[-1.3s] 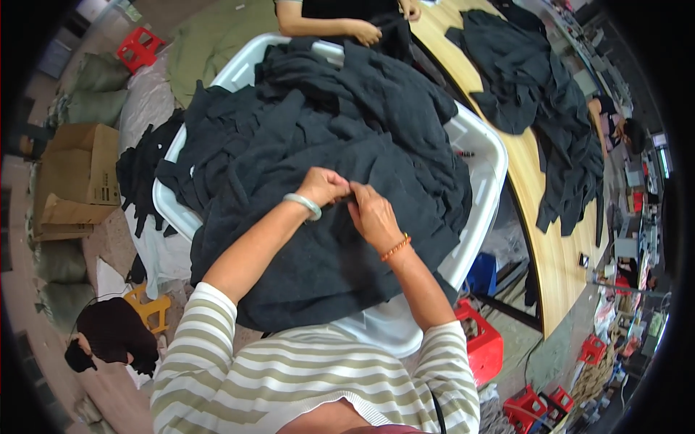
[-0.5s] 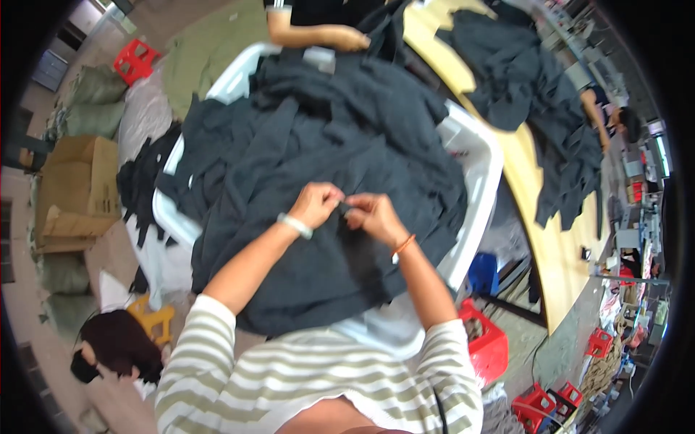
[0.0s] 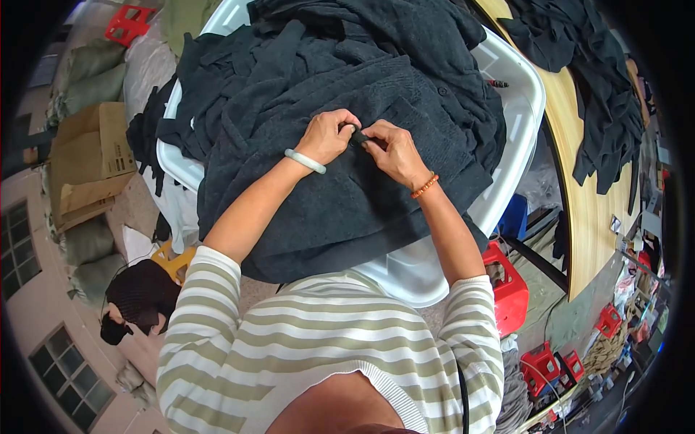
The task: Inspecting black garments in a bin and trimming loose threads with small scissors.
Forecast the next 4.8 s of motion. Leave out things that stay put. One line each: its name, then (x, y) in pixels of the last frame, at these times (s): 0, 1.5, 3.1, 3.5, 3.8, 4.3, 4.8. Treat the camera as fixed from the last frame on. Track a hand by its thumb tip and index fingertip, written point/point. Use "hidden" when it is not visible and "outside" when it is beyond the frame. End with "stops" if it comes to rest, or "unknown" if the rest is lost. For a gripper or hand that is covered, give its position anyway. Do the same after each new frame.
black buttoned cardigan: (326, 174) (345, 152) (286, 143) (129, 159) (151, 140) stops
black buttoned cardigan: hidden hidden hidden (284, 172) (288, 166) (257, 159) (289, 138)
left hand: (350, 126)/(354, 125) (409, 130)/(405, 125) (76, 184)/(76, 168) (81, 183)/(79, 176) (250, 222)/(244, 189) (183, 149)/(159, 135) (213, 179)/(210, 183)
right hand: (367, 143)/(364, 136) (410, 135)/(410, 119) (460, 110)/(448, 93) (377, 147)/(366, 120) (382, 148)/(379, 138) (357, 15)/outside (354, 214)/(355, 193)

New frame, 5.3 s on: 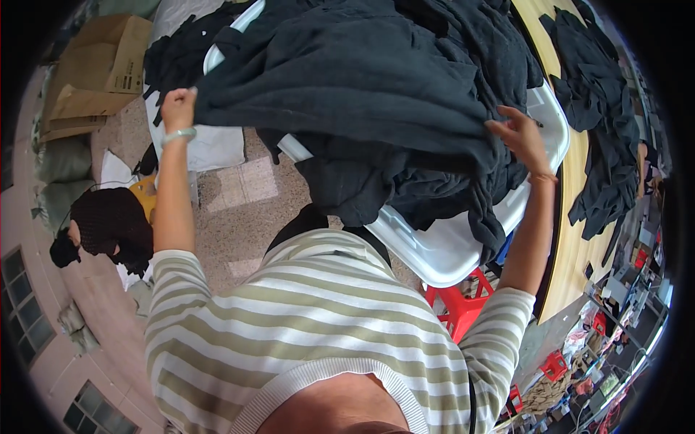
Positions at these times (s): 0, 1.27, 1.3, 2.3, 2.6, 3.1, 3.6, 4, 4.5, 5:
black buttoned cardigan: (347, 87) (362, 103) (361, 103) (349, 95) (360, 98) (348, 85) (352, 109) (351, 114) stops
left hand: (206, 87)/(199, 87) (252, 180)/(259, 179) (254, 178)/(259, 176) (275, 86)/(273, 81) (266, 78)/(267, 77) (276, 72)/(275, 64) (206, 113)/(208, 104) (306, 146)/(301, 132) (319, 145)/(316, 133) (324, 147)/(322, 135)
right hand: (500, 131)/(505, 117) (506, 137)/(492, 122) (504, 126)/(491, 112) (389, 3)/outside outside outside (494, 67)/(486, 52) (470, 142)/(475, 130) (431, 110)/(426, 99) (341, 137)/(339, 131)

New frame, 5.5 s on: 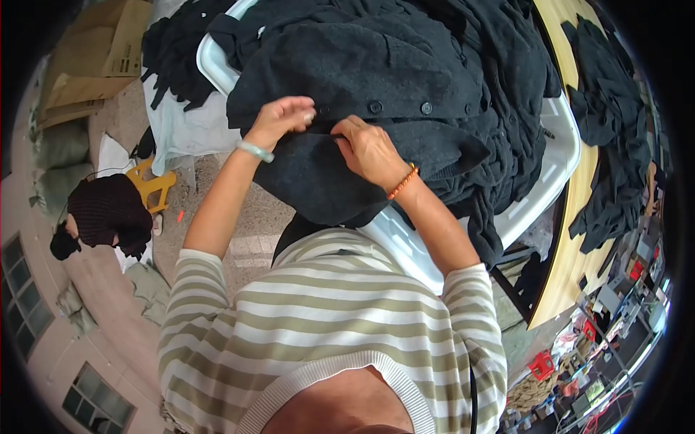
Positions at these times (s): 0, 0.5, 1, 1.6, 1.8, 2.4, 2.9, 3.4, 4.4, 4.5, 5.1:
black buttoned cardigan: (342, 114) (367, 108) (364, 103) (358, 113) (355, 117) (374, 104) (382, 105) (374, 116) (362, 106) (361, 102) (373, 114)
left hand: (311, 118)/(313, 109) (311, 106)/(313, 104) (319, 137)/(325, 118) (316, 124)/(319, 121) (313, 116)/(317, 111) (365, 110)/(366, 109) (365, 130)/(372, 122) (368, 119)/(372, 117) (424, 117)/(422, 117) (425, 124)/(424, 119) (417, 120)/(419, 120)
right hand: (340, 141)/(337, 134) (332, 129)/(333, 122) (332, 133)/(337, 127) (337, 137)/(337, 133) (374, 132)/(378, 126) (378, 130)/(383, 123) (377, 137)/(381, 132) (382, 140)/(385, 133) (430, 133)/(437, 115) (430, 135)/(435, 119) (429, 140)/(426, 127)

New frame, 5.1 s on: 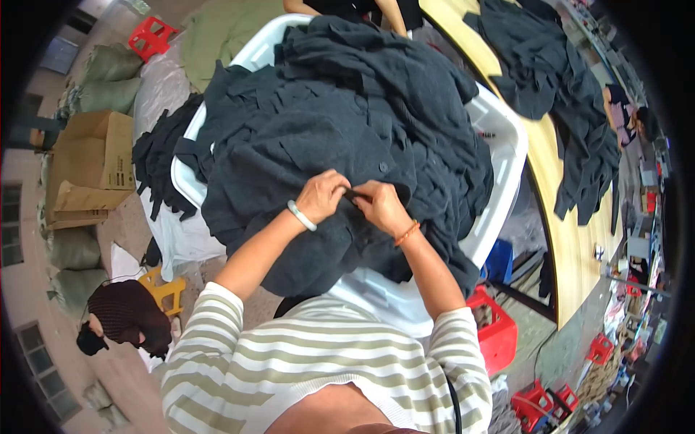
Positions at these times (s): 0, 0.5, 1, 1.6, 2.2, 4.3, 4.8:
black buttoned cardigan: (304, 195) (298, 194) (299, 197) (303, 191) (308, 191) (210, 170) (160, 168)
left hand: (342, 187)/(344, 186) (340, 190)/(342, 187) (342, 189)/(343, 184) (381, 169)/(379, 166) (391, 183)/(390, 183) (49, 187)/(52, 185) (245, 201)/(238, 168)
right hand: (359, 199)/(353, 189) (352, 202)/(348, 195) (362, 206)/(367, 198) (403, 191)/(400, 188) (391, 195)/(393, 181) (364, 154)/(359, 153) (329, 172)/(350, 142)

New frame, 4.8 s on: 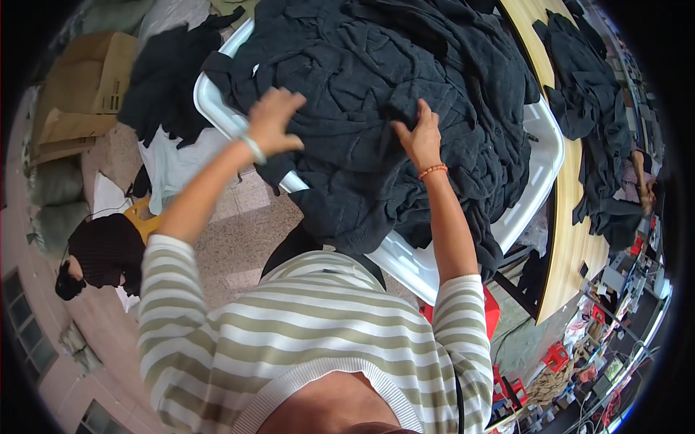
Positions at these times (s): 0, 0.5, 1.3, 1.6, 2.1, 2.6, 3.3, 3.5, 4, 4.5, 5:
black buttoned cardigan: (347, 109) (387, 145) (363, 179) (409, 190) (462, 200) (455, 155) (382, 134) (363, 141) (390, 125) (374, 125) (367, 125)
red air blow gun with metal nozzle: (531, 137) (531, 137) (531, 137) (531, 137) (531, 137) (531, 137) (531, 137) (531, 137) (531, 137) (531, 137) (541, 146)
left hand: (294, 134)/(296, 95) (346, 193)/(353, 170) (364, 238)/(362, 219) (412, 202)/(417, 142) (483, 127)/(496, 123) outside (292, 76)/(306, 69) (257, 105)/(267, 102) (260, 92)/(267, 89) (294, 111)/(275, 96) (295, 110)/(281, 106)
right hand: (399, 126)/(427, 103) (467, 258)/(464, 245) (458, 197)/(460, 187) (519, 218)/(523, 216) (525, 237)/(536, 243) (486, 226)/(488, 221) (433, 199)/(443, 177) (432, 222)/(430, 200) (450, 228)/(459, 212) (538, 163)/(544, 159) (556, 169)/(556, 167)

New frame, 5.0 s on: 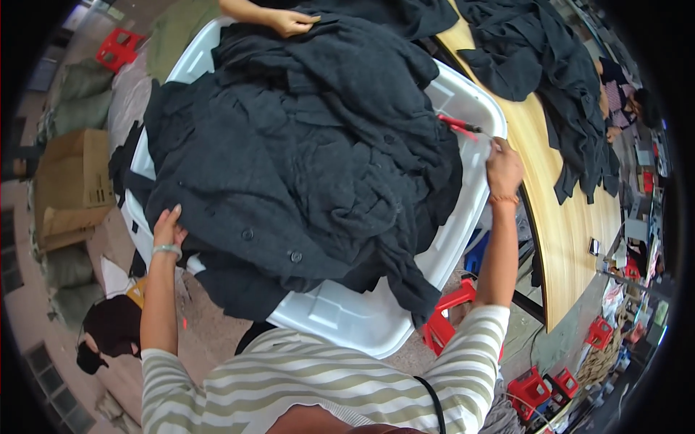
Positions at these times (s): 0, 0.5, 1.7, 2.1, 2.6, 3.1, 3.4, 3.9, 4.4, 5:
black buttoned cardigan: (255, 190) (242, 206) (227, 197) (203, 211) (226, 212) (248, 203) (245, 209) (248, 384) (264, 388) outside
red air blow gun with metal nozzle: (460, 125) (321, 205) (228, 242) (267, 268) (319, 291) (375, 311) (403, 289) (330, 286) (417, 364) hidden
left hand: (178, 207)/(176, 203) (176, 199)/(177, 194) (193, 179)/(203, 183) (226, 218)/(219, 200) (273, 239)/(274, 219) (323, 259)/(329, 235) (328, 238)/(330, 228) outside outside outside
right hand: (492, 143)/(493, 141) (402, 253)/(400, 238) (242, 250)/(252, 246) (276, 277)/(285, 264) (325, 301)/(335, 289) (378, 317)/(388, 311) (387, 305)/(400, 297) (320, 320)/(316, 299) (382, 390)/(370, 359) (401, 298)/(406, 271)

